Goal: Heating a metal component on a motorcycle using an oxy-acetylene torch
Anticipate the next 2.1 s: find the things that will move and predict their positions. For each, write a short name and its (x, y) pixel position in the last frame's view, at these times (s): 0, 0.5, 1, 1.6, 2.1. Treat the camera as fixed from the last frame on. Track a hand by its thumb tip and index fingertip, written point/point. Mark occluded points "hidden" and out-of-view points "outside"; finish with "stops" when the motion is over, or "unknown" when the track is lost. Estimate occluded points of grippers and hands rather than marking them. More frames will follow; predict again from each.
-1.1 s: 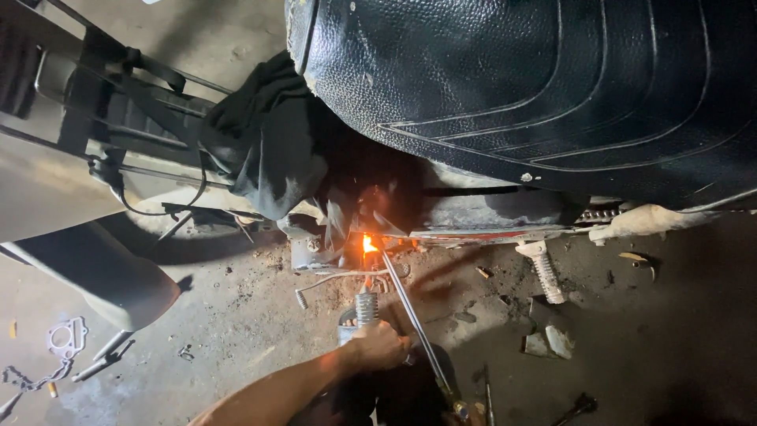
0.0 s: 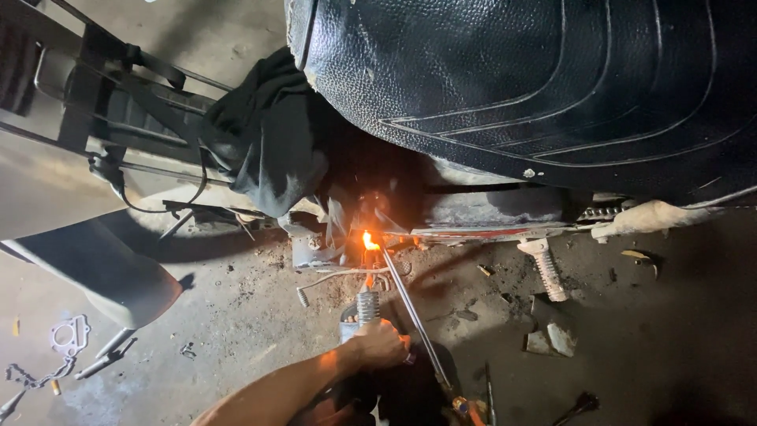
oxy-acetylene torch: hidden hidden (423, 330) (440, 346) (516, 386)
small lighter: (409, 356) (408, 356) (408, 357) (426, 387) (440, 413)
left hand: (407, 350)/(393, 348) (403, 345)/(392, 345) (407, 348)/(392, 345) (423, 377)/(421, 373) (453, 424)/(455, 405)

